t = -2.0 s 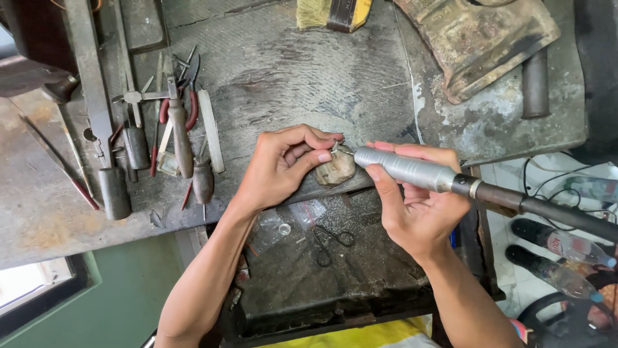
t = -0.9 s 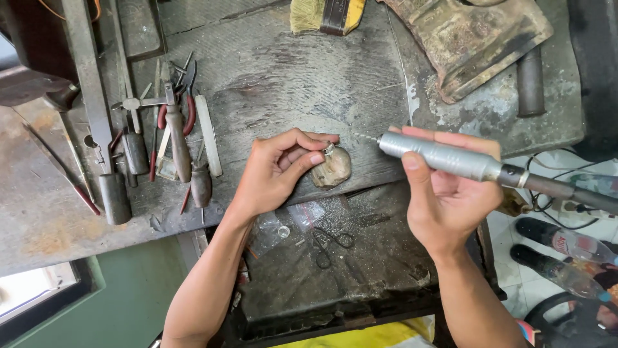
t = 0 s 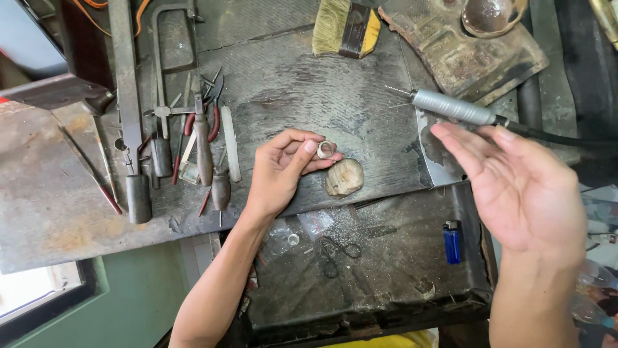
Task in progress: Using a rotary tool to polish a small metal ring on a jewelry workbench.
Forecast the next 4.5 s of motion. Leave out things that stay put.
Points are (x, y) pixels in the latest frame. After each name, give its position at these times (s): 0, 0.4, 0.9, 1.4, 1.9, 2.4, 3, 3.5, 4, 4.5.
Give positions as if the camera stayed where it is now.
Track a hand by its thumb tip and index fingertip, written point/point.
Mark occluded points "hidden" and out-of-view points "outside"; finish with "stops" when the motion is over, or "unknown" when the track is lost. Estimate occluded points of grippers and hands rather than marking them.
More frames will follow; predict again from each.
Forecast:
small silver ring: (326, 149) (324, 152) (322, 170) (321, 193) (320, 214) (326, 166) (330, 157) (329, 160) (325, 160) (321, 161)
silver rotary tool handpiece: (454, 107) (454, 107) (454, 107) (454, 107) (454, 107) (454, 107) (390, 96) (451, 194) (512, 180) (465, 158)
yellow-handled paintbrush: (349, 29) (349, 29) (336, 22) (362, 223) (354, 218) (386, 25) stops
left hand: (314, 146)/(322, 142) (314, 144)/(320, 145) (327, 183)/(326, 159) (322, 216)/(323, 186) (324, 222)/(323, 202) (329, 179)/(326, 161) (333, 169)/(328, 153) (332, 175)/(323, 159) (328, 171)/(325, 155) (320, 161)/(324, 157)
right hand: (503, 136)/(484, 133) (364, 58)/(380, 15) (331, 45)/(341, 11) (375, 223)/(375, 214) (366, 226)/(362, 210) (384, 48)/outside (396, 111)/(404, 99) (445, 197)/(466, 175) (492, 177)/(547, 182) (443, 158)/(480, 139)

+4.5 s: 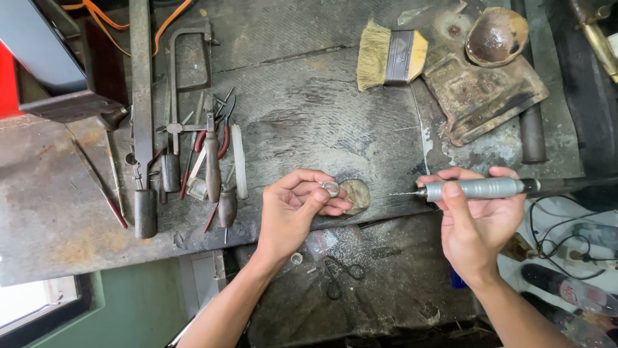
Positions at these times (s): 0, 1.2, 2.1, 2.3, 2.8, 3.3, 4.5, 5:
small silver ring: (329, 189) (350, 181) stops
silver rotary tool handpiece: (473, 189) (450, 186) (448, 186) (446, 187) (444, 189) (435, 199) (432, 197) (444, 200)
left hand: (328, 189)/(332, 184) (342, 189)/(346, 179) (345, 191)/(352, 182) (344, 191)/(351, 181) (348, 193)/(352, 182) (349, 193)/(351, 183) (350, 193)/(351, 186) (343, 192)/(349, 183)
right hand: (450, 189)/(488, 172) (435, 189)/(467, 179) (433, 189)/(465, 178) (433, 188)/(465, 176) (428, 191)/(461, 179) (415, 202)/(454, 196) (399, 200)/(430, 183) (420, 203)/(458, 193)

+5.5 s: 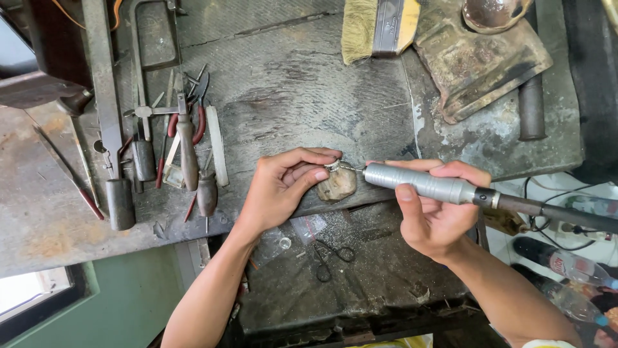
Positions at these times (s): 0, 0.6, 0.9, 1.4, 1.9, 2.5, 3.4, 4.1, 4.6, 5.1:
right hand: (404, 188)/(436, 177) (402, 188)/(436, 174) (404, 186)/(436, 176) (402, 188)/(435, 174) (402, 188)/(435, 175) (390, 190)/(425, 176) (382, 191)/(420, 174) (382, 193)/(421, 176) (393, 191)/(432, 179) (381, 190)/(423, 175)

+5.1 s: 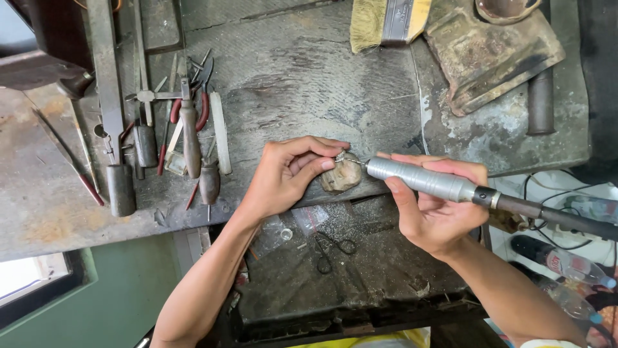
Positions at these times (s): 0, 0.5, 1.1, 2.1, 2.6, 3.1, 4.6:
silver rotary tool handpiece: (422, 179) (416, 184) (418, 184) (436, 185) (423, 185) (414, 188) (413, 187)
right hand: (388, 179)/(432, 163) (382, 180)/(423, 170) (384, 182)/(424, 172) (416, 187)/(456, 180) (400, 186)/(440, 175) (387, 187)/(422, 179) (378, 188)/(408, 173)

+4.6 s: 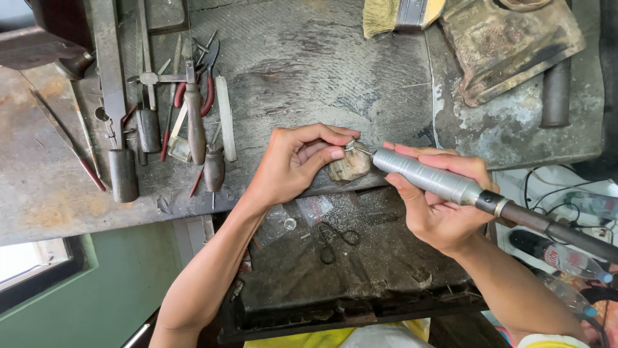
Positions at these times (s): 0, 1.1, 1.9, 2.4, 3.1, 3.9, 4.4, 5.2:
small silver ring: (350, 144) (352, 142) (350, 142) (352, 142) (353, 143) (343, 135) (332, 134) (340, 136)
silver rotary tool handpiece: (428, 176) (444, 170) (437, 170) (429, 174) (433, 176) (465, 165) (459, 163) (456, 162)
left hand: (343, 152)/(347, 147) (343, 148)/(350, 143) (342, 149)/(349, 142) (344, 149)/(351, 143) (344, 151)/(351, 145) (335, 142)/(342, 132) (323, 129)/(326, 129) (330, 136)/(335, 127)
right hand: (391, 176)/(423, 161) (407, 170)/(448, 154) (403, 169)/(444, 156) (389, 177)/(428, 158) (392, 177)/(428, 158) (438, 163)/(476, 150) (431, 162)/(469, 149) (429, 162)/(465, 148)

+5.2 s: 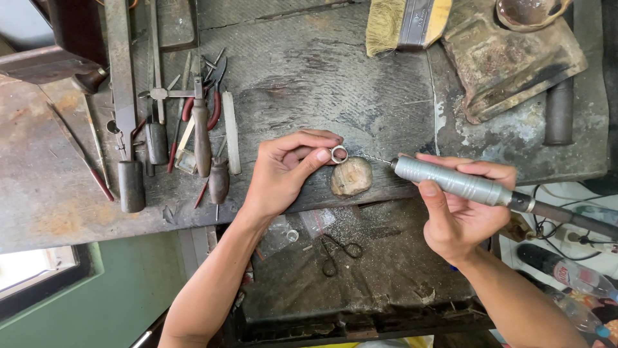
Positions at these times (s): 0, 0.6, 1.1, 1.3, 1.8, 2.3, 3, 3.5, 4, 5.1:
small silver ring: (339, 154) (342, 155) (345, 159) (345, 160) (355, 159) stops
silver rotary tool handpiece: (453, 182) (451, 178) (449, 177) (449, 177) (453, 184) (452, 185) (443, 188) (437, 196) stops
left hand: (329, 153)/(334, 145) (338, 165)/(334, 144) (344, 171)/(340, 146) (346, 174)/(342, 154) (353, 169)/(353, 161) (346, 165)/(356, 159) (347, 167)/(353, 161) stops
right hand: (425, 182)/(462, 169) (427, 182)/(473, 169) (428, 182)/(472, 171) (426, 183)/(469, 171) (430, 183)/(478, 179) (425, 184)/(474, 178) (420, 187)/(467, 181) (404, 197)/(433, 182) (400, 200)/(428, 186) (403, 197)/(438, 184)

